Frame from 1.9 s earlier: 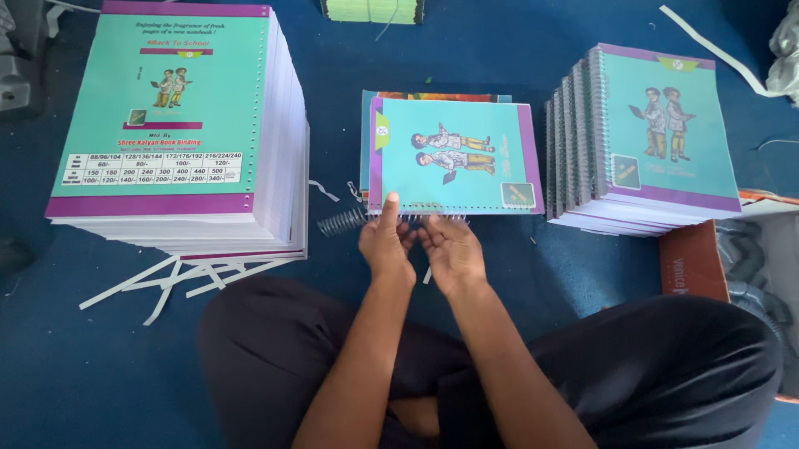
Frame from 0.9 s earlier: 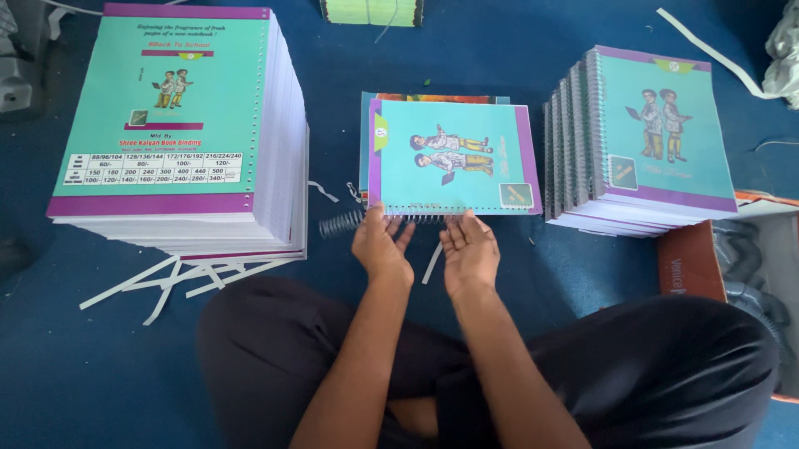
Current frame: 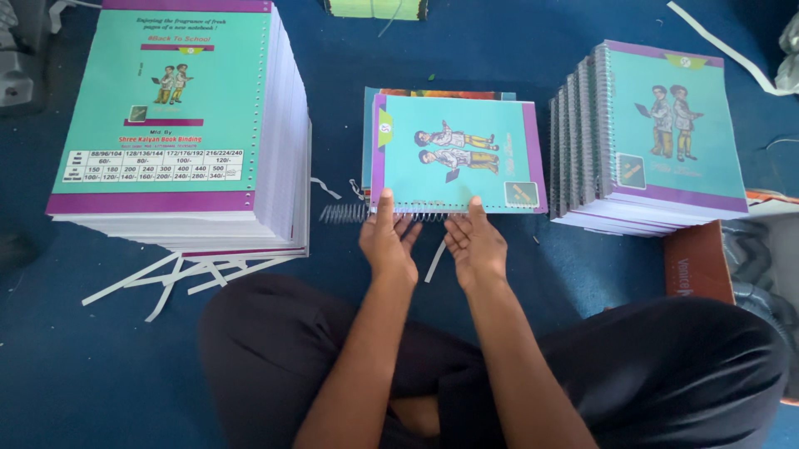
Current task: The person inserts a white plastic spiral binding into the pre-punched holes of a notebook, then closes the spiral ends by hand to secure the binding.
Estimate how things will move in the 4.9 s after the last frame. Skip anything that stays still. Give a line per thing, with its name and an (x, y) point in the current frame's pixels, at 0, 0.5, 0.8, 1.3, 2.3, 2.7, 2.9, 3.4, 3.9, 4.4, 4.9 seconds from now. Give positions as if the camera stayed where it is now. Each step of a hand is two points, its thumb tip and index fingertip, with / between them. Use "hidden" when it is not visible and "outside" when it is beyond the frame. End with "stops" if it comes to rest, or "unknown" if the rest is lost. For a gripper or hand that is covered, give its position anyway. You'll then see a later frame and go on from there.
left hand: (387, 197)/(393, 205) (398, 196)/(398, 211) (397, 209)/(394, 201) (391, 209)/(388, 203) (383, 198)/(389, 202) (403, 202)/(400, 209) (396, 198)/(399, 209) (415, 204)/(408, 203) (413, 201)/(409, 206) (399, 204)/(398, 205) (404, 204)/(400, 197)
right hand: (476, 199)/(461, 210) (460, 206)/(456, 202) (466, 196)/(454, 209) (478, 195)/(455, 213) (448, 208)/(443, 207) (454, 204)/(441, 205) (453, 208)/(446, 209) (480, 220)/(479, 218) (482, 210)/(471, 217) (488, 200)/(466, 208) (483, 196)/(467, 209)

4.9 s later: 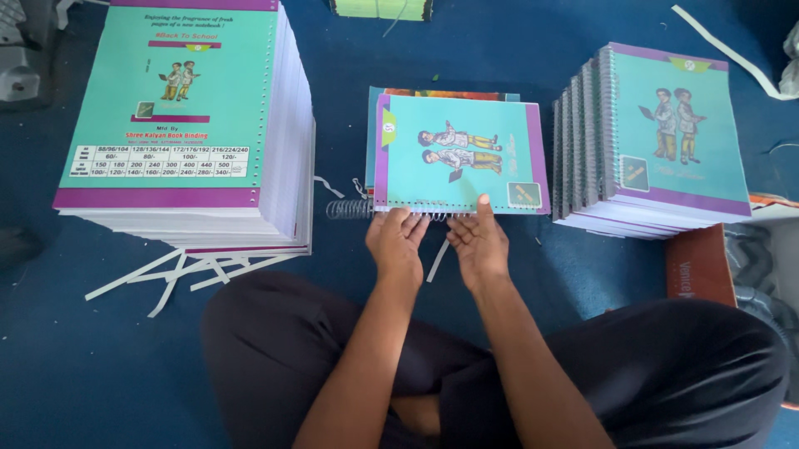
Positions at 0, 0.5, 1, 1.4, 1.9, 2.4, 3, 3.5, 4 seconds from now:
left hand: (405, 204)/(401, 197) (408, 202)/(404, 198) (394, 200)/(401, 200) (394, 195)/(394, 214) (400, 197)/(397, 214) (397, 196)/(399, 211) (396, 196)/(399, 209) (395, 198)/(401, 207) (392, 203)/(390, 201)
right hand: (484, 197)/(468, 210) (459, 198)/(456, 206) (445, 204)/(446, 202) (453, 210)/(452, 204) (479, 205)/(461, 205) (496, 217)/(477, 212) (490, 219)/(481, 216) (491, 209)/(479, 211) (493, 198)/(470, 217)

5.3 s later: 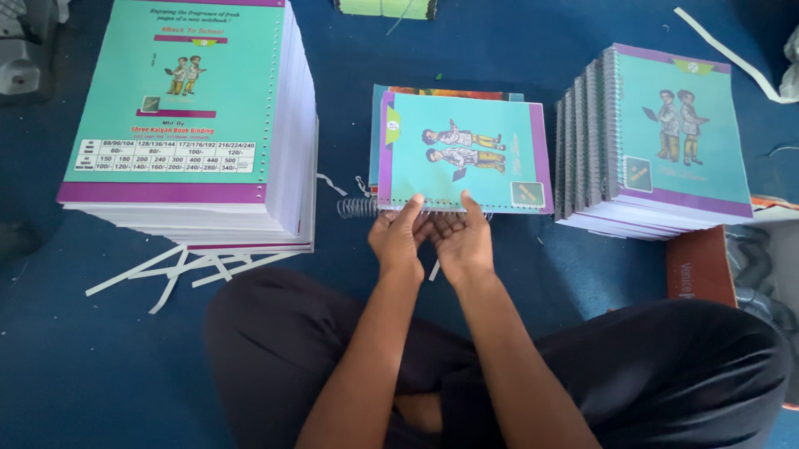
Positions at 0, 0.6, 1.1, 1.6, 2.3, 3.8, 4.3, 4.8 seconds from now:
left hand: (419, 198)/(411, 203) (401, 196)/(399, 210) (412, 204)/(409, 202) (413, 199)/(409, 198) (406, 207)/(398, 199) (402, 200)/(404, 198) (398, 199)/(397, 196) (396, 195)/(396, 205)
right hand: (467, 199)/(450, 201) (466, 198)/(455, 199) (465, 199)/(456, 207) (487, 201)/(466, 208) (506, 202)/(487, 210) (463, 194)/(448, 206) (464, 194)/(454, 204) (476, 200)/(460, 206)

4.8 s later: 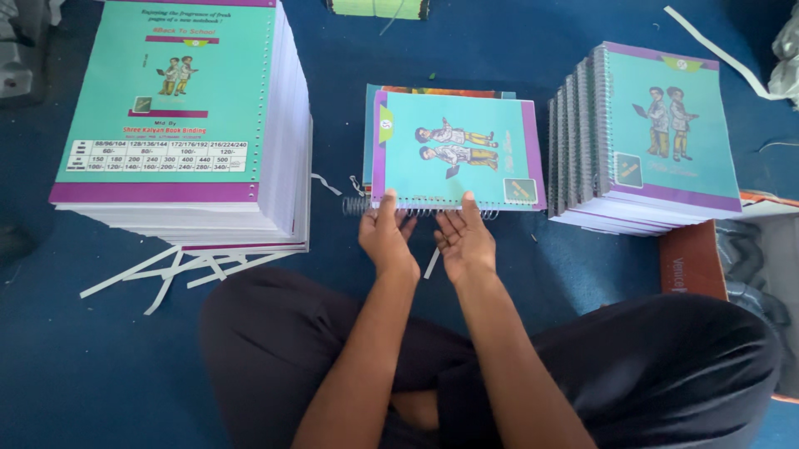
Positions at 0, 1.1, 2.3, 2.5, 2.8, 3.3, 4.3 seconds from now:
left hand: (390, 194)/(390, 204) (392, 190)/(390, 206) (399, 197)/(394, 204) (398, 192)/(394, 203) (396, 200)/(392, 197) (388, 195)/(395, 197) (428, 196)/(420, 202)
right hand: (470, 198)/(454, 204) (501, 203)/(486, 205) (496, 192)/(465, 200) (445, 208)/(448, 198) (449, 193)/(446, 208) (441, 197)/(441, 201) (501, 208)/(482, 204)

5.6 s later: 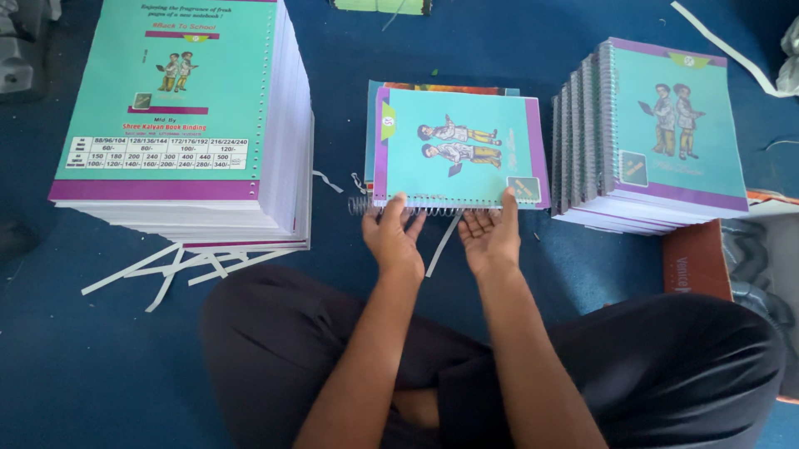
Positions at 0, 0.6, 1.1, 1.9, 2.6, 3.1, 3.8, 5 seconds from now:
left hand: (399, 195)/(386, 199) (411, 202)/(387, 195) (398, 196)/(393, 199) (402, 192)/(398, 208) (403, 195)/(398, 202) (399, 197)/(395, 200) (431, 198)/(423, 203) (396, 191)/(398, 209)
right hand: (511, 190)/(479, 199) (464, 190)/(453, 199) (452, 195)/(448, 202) (504, 219)/(501, 218) (514, 202)/(495, 201) (514, 193)/(482, 202) (457, 203)/(452, 197) (480, 195)/(466, 199)

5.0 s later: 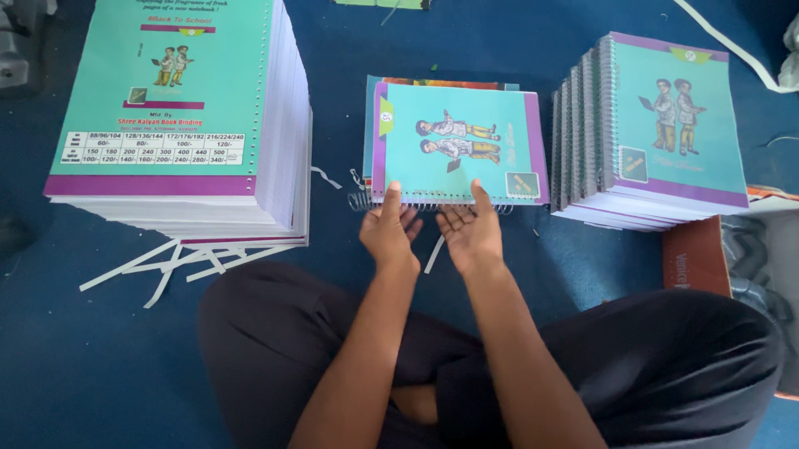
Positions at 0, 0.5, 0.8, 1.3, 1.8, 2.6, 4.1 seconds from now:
left hand: (393, 186)/(396, 204) (432, 195)/(426, 196) (426, 191)/(422, 199) (424, 191)/(422, 200) (389, 194)/(389, 193) (424, 191)/(417, 197) (403, 193)/(402, 191)
right hand: (478, 189)/(464, 193) (473, 187)/(461, 197) (514, 206)/(508, 206) (517, 197)/(502, 201) (519, 177)/(492, 204) (476, 186)/(455, 193) (518, 195)/(494, 195)

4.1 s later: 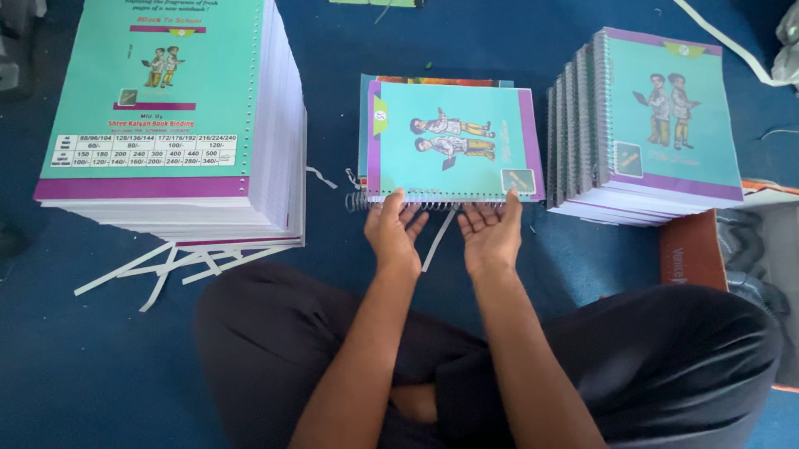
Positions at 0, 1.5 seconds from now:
right hand: (515, 193)/(491, 193) (460, 193)/(461, 191)

